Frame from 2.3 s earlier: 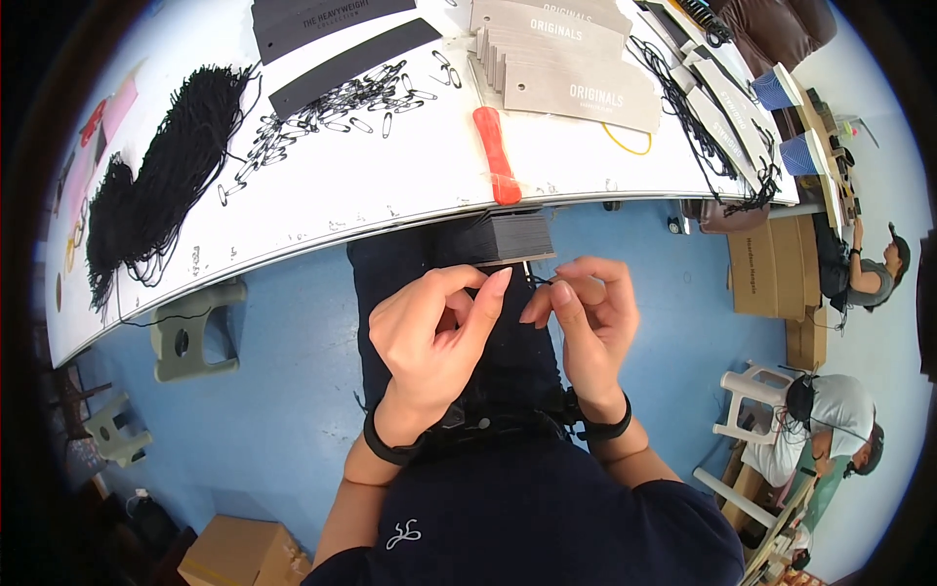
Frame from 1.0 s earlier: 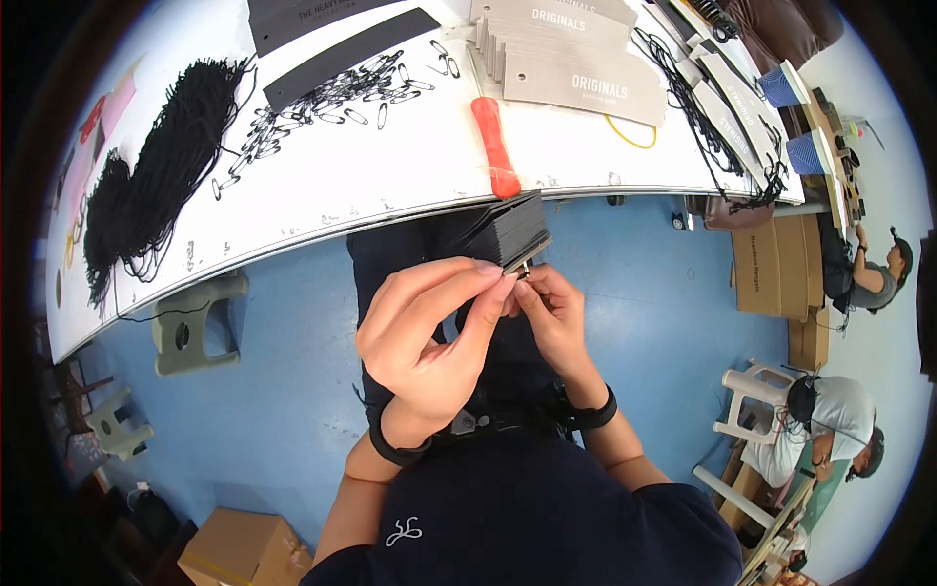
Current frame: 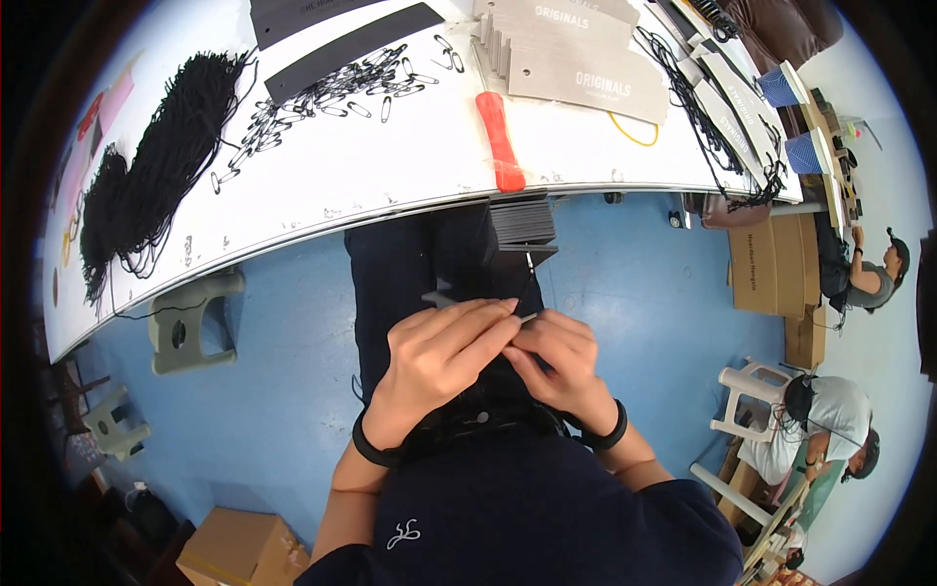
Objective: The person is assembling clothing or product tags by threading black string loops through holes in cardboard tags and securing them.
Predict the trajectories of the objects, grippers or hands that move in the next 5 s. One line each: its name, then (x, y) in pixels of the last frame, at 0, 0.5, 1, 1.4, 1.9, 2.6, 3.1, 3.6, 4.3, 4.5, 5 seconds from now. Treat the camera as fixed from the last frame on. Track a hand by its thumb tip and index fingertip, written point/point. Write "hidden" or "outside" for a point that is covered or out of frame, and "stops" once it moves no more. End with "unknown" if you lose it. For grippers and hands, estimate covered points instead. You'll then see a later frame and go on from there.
beige cardboard tag: (520, 319) (500, 338) (507, 331) (512, 334) (519, 337) (798, 148) hidden hidden hidden (746, 102) (746, 102)
beige cardboard tag: (589, 78) (589, 78) (589, 78) (589, 78) (589, 78) (589, 78) (589, 78) (589, 78) (599, 79) (635, 270) (527, 280)
black string loop: (527, 274) (530, 275) (531, 293) (507, 310) (587, 311) hidden hidden hidden hidden hidden hidden
black string loop: hidden hidden hidden hidden hidden hidden hidden (759, 121) (701, 126) (664, 187) (573, 315)
left hand: (496, 325)/(508, 315) (497, 332)/(497, 325) (506, 312)/(495, 312) (511, 318)/(496, 317) (560, 357)/(538, 304) (349, 294)/(361, 300) (385, 287)/(390, 299) (415, 287)/(409, 300) (444, 301)/(426, 311) (469, 317)/(452, 302) (512, 290)/(504, 291)
right hand: (506, 343)/(513, 342) (531, 288)/(534, 273) (532, 302)/(499, 291) (531, 314)/(524, 294) (637, 277)/(636, 272) (822, 198)/(809, 197) (680, 103)/(695, 95) (784, 103)/(774, 92) (641, 127)/(671, 91) (628, 268)/(682, 240) (522, 299)/(567, 278)

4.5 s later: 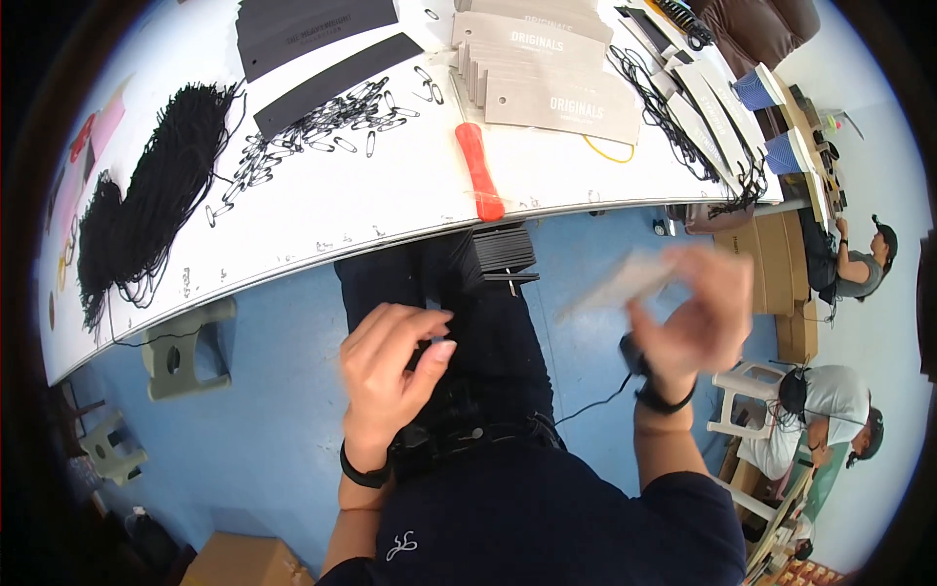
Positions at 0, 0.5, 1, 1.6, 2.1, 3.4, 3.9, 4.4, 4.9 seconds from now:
beige cardboard tag: (618, 284) (515, 298) (506, 272) (506, 272) (506, 272) (520, 285) (484, 292) (499, 335) (487, 353)
black string loop: (644, 202) (561, 330) (558, 340) (527, 301) (535, 298) (523, 292) (515, 319) (505, 351) (531, 299)
left hand: (460, 336)/(443, 322) (500, 308)/(494, 310) (501, 312)/(487, 315) (488, 292)/(478, 288) (493, 284)/(483, 283) (489, 290)/(486, 275) (492, 320)/(498, 311) (487, 353)/(500, 336) (487, 347)/(484, 344)
right hand: (611, 282)/(663, 253) (512, 316)/(553, 294) (581, 294)/(630, 249) (545, 308)/(538, 303) (550, 304)/(540, 297) (531, 296)/(522, 294) (511, 313)/(506, 307) (510, 353)/(516, 346) (546, 309)/(535, 313)

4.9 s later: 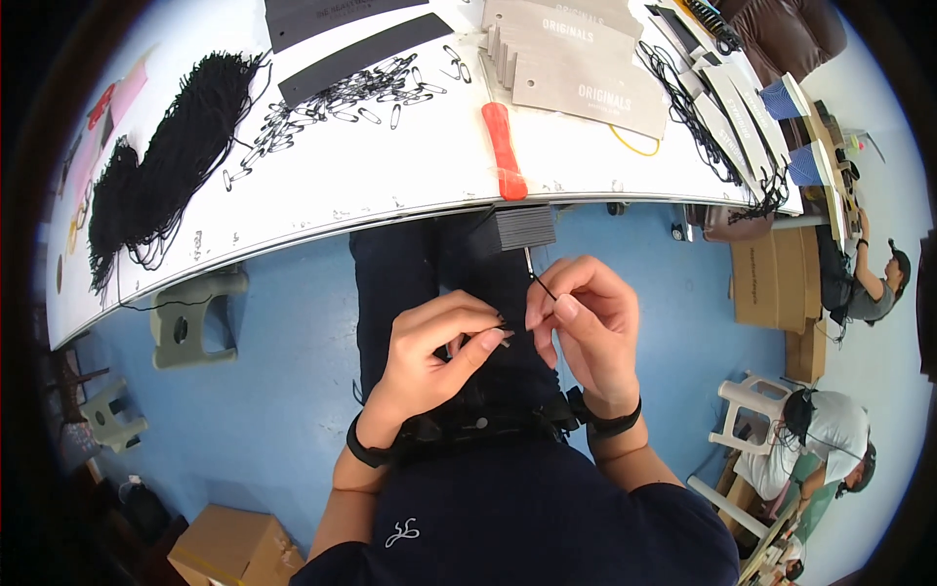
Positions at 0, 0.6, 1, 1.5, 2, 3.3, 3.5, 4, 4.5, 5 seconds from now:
beige cardboard tag: (495, 338) (492, 331) (490, 325) (743, 260) (749, 110) (749, 110) hidden hidden hidden hidden
beige cardboard tag: (590, 91) (590, 91) (590, 91) (590, 91) (590, 91) (585, 87) (644, 72) (709, 92) (748, 100) (744, 109)
beige cardboard tag: hidden hidden hidden hidden hidden hidden (584, 100) (594, 120) (599, 107) (582, 107)
black string loop: (543, 287) (493, 320) (557, 312) (726, 302) hidden hidden hidden hidden hidden hidden
black string loop: hidden hidden hidden hidden hidden (631, 116) (698, 136) (702, 150) (738, 132) (725, 144)
left hand: (496, 334)/(493, 331) (502, 334)/(493, 315) (521, 337)/(493, 293) (345, 377)/(291, 334) (342, 312)/(342, 275) (392, 295)/(406, 283) (403, 292)/(412, 285) (498, 305)/(497, 301) (477, 292)/(482, 292) (467, 287)/(472, 290)
right hand: (557, 298)/(547, 300) (521, 329)/(503, 308) (585, 301)/(591, 297) (791, 289)/(783, 289) (718, 123)/(742, 118) (617, 126)/(642, 97) (657, 151)/(696, 118) (683, 136)/(706, 118) (756, 122)/(712, 92) (753, 125)/(713, 126)

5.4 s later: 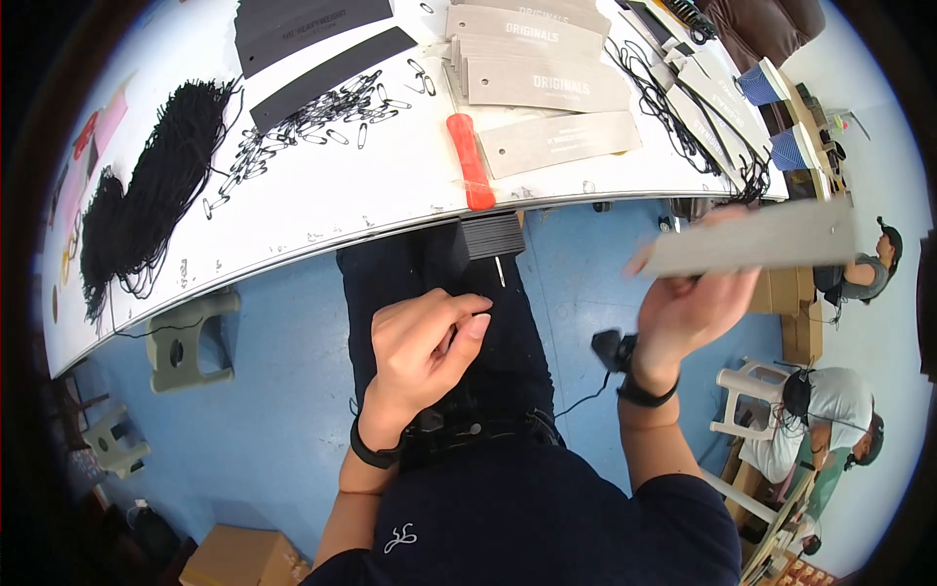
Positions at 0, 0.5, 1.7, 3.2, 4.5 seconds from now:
beige cardboard tag: (750, 239) (508, 298) (488, 259) (498, 255) hidden
black string loop: (622, 233) (533, 329) (526, 330) hidden (517, 303)
left hand: (482, 311)/(480, 301) (500, 307)/(498, 297) (486, 326)/(480, 316) (478, 267)/(460, 257) (475, 324)/(500, 304)
right hand: (717, 245)/(710, 210) (482, 321)/(530, 295) (593, 303)/(601, 284) unknown

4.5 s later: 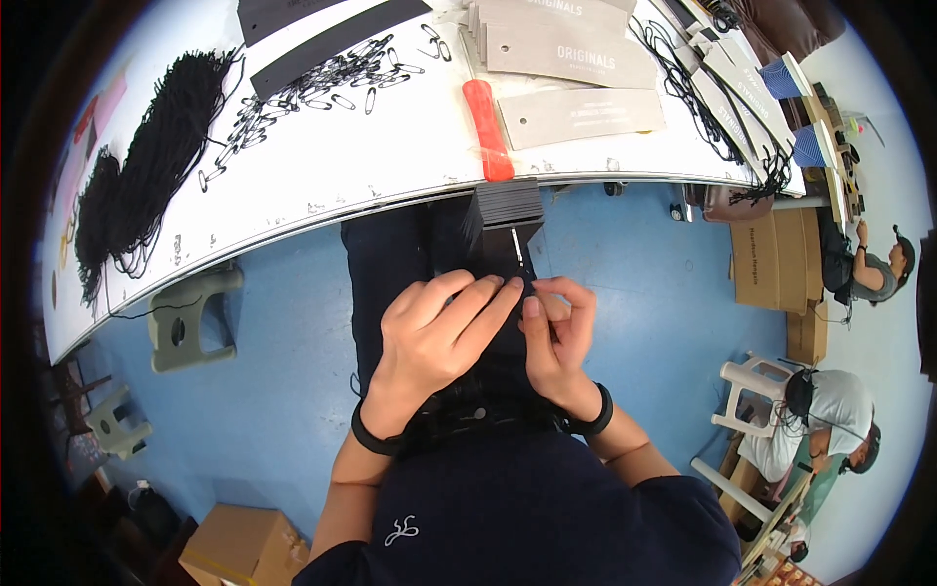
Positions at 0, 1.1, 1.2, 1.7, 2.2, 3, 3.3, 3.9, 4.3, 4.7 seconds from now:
beige cardboard tag: hidden (462, 329) (462, 329) (473, 328) (472, 327) (475, 316) (492, 329) (494, 337) (686, 316) (745, 85)
black string loop: (527, 284) (533, 312) (533, 312) (530, 291) (531, 298) (561, 286) (509, 329) (531, 351) hidden hidden
black cardboard tag: hidden hidden hidden hidden hidden (486, 300) (479, 300) (466, 302) (661, 295) hidden
left hand: (483, 304)/(510, 285) (486, 322)/(480, 321) (487, 322)/(482, 321) (499, 325)/(494, 322) (498, 327)/(492, 321) (513, 323)/(486, 274) (529, 335)/(503, 296) (535, 348)/(556, 272) (511, 352)/(508, 263) (446, 295)/(450, 265)
right hand: (527, 300)/(538, 277) (552, 299)/(501, 288) (546, 305)/(499, 289) (525, 303)/(514, 257) (526, 306)/(521, 238) (602, 275)/(616, 246) (548, 321)/(560, 284) (533, 369)/(549, 352) (725, 346)/(728, 339) (781, 149)/(810, 149)

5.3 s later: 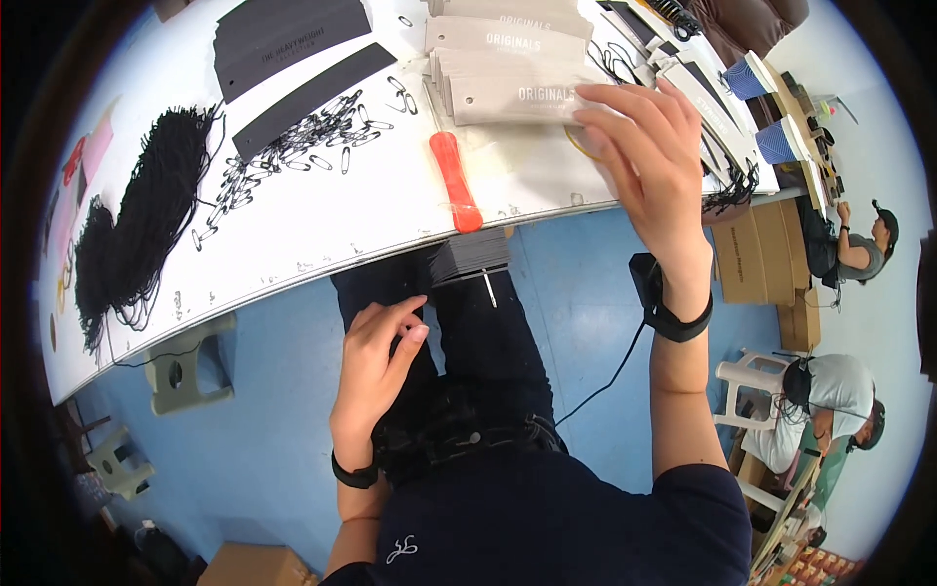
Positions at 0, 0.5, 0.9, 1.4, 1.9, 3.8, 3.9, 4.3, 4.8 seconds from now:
beige cardboard tag: (534, 148) (528, 322) (494, 289) (479, 275) stops
black string loop: hidden hidden hidden (661, 127) (673, 117) (503, 304) (502, 303) (501, 304) (494, 308)
left hand: (423, 327)/(422, 302) (456, 336)/(449, 301) (476, 294)/(468, 294) (459, 288)/(440, 315) (452, 295)/(442, 315) (492, 316)/(483, 309) (490, 310)/(481, 305) (480, 298)/(470, 295) (463, 288)/(448, 273)
right hand: (588, 135)/(582, 113) (572, 307)/(565, 309) (530, 288)/(532, 285) (649, 132)/(662, 116) (705, 95)/(695, 88) (486, 323)/(520, 304) (487, 318)/(523, 298) (496, 314)/(509, 282) (490, 312)/(471, 291)

